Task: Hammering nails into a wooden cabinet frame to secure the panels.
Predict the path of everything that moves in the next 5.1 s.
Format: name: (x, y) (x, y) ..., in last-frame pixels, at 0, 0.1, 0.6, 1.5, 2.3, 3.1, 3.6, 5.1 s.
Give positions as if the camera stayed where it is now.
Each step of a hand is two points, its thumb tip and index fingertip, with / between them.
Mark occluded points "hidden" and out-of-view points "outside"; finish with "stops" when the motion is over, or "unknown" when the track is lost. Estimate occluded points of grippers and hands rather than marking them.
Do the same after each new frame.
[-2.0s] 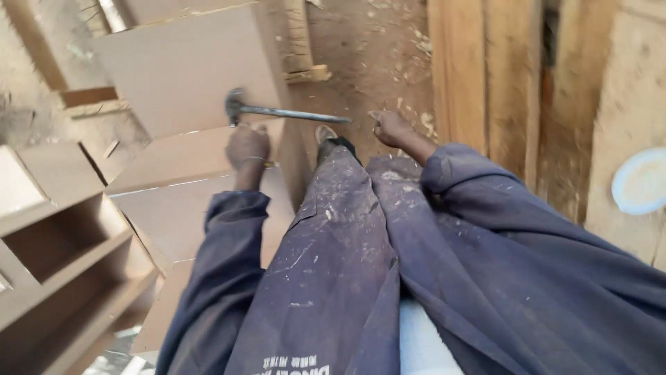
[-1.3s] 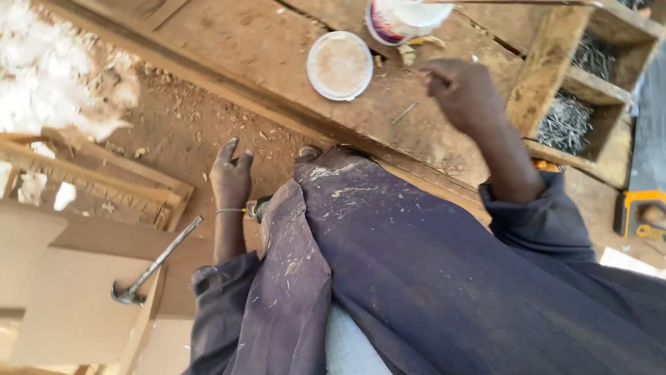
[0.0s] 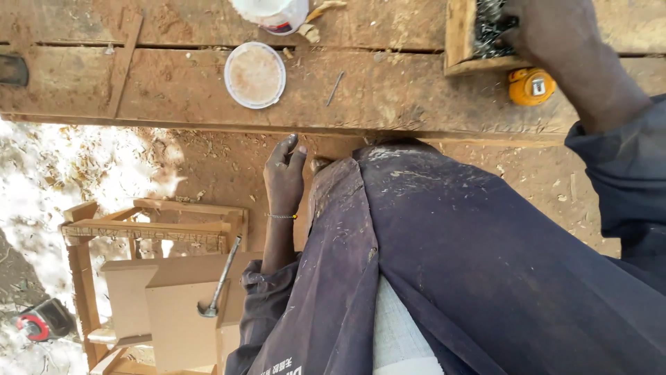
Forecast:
metal claw hammer: (223, 277) (223, 277) (223, 277) (223, 277) (223, 277) (223, 277) (216, 286) (136, 334)
handful of nails: hidden hidden hidden outside (312, 164) (209, 332) (166, 351) hidden
left hand: (303, 147)/(297, 135) (322, 135)/(315, 122) (447, 35)/(436, 19) outside (299, 150)/(308, 142) (203, 337)/(205, 331) (166, 350)/(169, 348) (206, 323)/(204, 320)
right hand: (504, 34)/(509, 21) (500, 35)/(506, 18) (526, 17)/(534, 23) outside (312, 62)/(305, 63) (181, 299)/(189, 294) (225, 263)/(223, 261) (147, 318)/(141, 314)

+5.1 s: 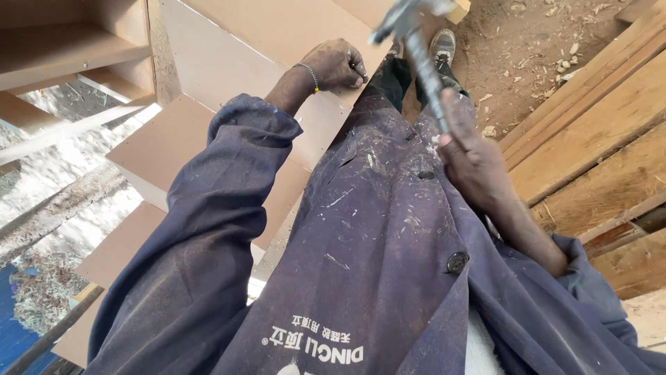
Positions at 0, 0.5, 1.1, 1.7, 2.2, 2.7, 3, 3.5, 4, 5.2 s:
metal claw hammer: (429, 83) (499, 71) (393, 116) (447, 68) (441, 71) (464, 70) (459, 69) (455, 74) (439, 75) (504, 36)
handful of nails: hidden (301, 34) (288, 17) (323, 16) hidden hidden hidden hidden hidden hidden
left hand: (356, 81)/(362, 80) (308, 14)/(305, 10) outside outside (378, 45)/(378, 39) (381, 62)/(387, 57) (390, 45)/(387, 57) (384, 42)/(378, 52) (385, 58)/(382, 65) (380, 55)/(380, 62)
right hand: (444, 135)/(455, 89) (482, 113)/(505, 99) (416, 139)/(414, 103) (443, 122)/(464, 81) (444, 116)/(452, 83) (460, 105)/(477, 71) (456, 104)/(468, 72) (453, 114)/(463, 80) (441, 115)/(446, 80) (486, 68)/(519, 38)

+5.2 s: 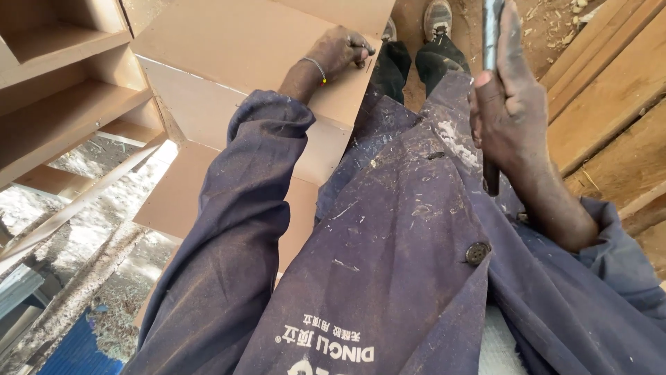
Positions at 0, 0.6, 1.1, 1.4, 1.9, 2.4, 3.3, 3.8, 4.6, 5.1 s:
metal claw hammer: (490, 42) (478, 46) (443, 78) (477, 41) (459, 55) (401, 99) (480, 56) (444, 94) (418, 115) (412, 123)
handful of nails: hidden hidden (296, 27) (286, 17) hidden hidden hidden hidden hidden hidden
left hand: (365, 60)/(367, 66) (333, 16)/(334, 21) (290, 1)/(295, 4) outside/(282, 5) outside/(281, 6) (335, 30)/(338, 26) (343, 72)/(353, 72) (339, 88)/(343, 87) (334, 98)/(338, 98) (312, 105)/(323, 110)
right hand: (478, 75)/(509, 32) (467, 76)/(479, 42) (439, 119)/(437, 106) (464, 71)/(485, 56) (448, 96)/(459, 51) (427, 127)/(423, 84) (463, 93)/(453, 109) (452, 138)/(462, 97) (434, 150)/(433, 134) (435, 174)/(434, 133)

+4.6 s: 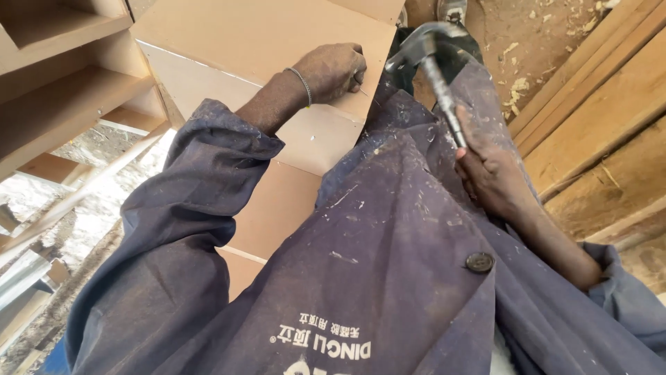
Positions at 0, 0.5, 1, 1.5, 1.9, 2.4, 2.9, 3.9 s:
metal claw hammer: (445, 106) (438, 115) (437, 110) (463, 50) (465, 40) (443, 44) (415, 3) (329, 74)
left hand: (352, 87)/(356, 87) (329, 95)/(341, 100) (337, 90)/(340, 95) (380, 19)/(376, 15) (381, 24)/(376, 23) (374, 27)/(372, 28) (377, 28)/(370, 28) (236, 69)/(236, 67)
right hand: (462, 144)/(459, 126) (461, 169)/(462, 125) (453, 157)/(458, 113) (464, 87)/(481, 47) (463, 68)/(486, 24) (450, 81)/(460, 40) (394, 12)/outside (354, 118)/(346, 66)

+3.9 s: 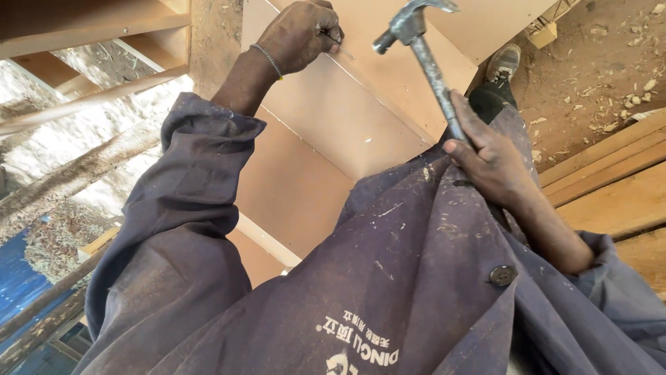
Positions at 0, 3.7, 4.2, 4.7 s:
metal claw hammer: (440, 94) outside outside outside
right hand: (449, 143)/(457, 91) (363, 0)/outside outside (388, 27)/(396, 10)

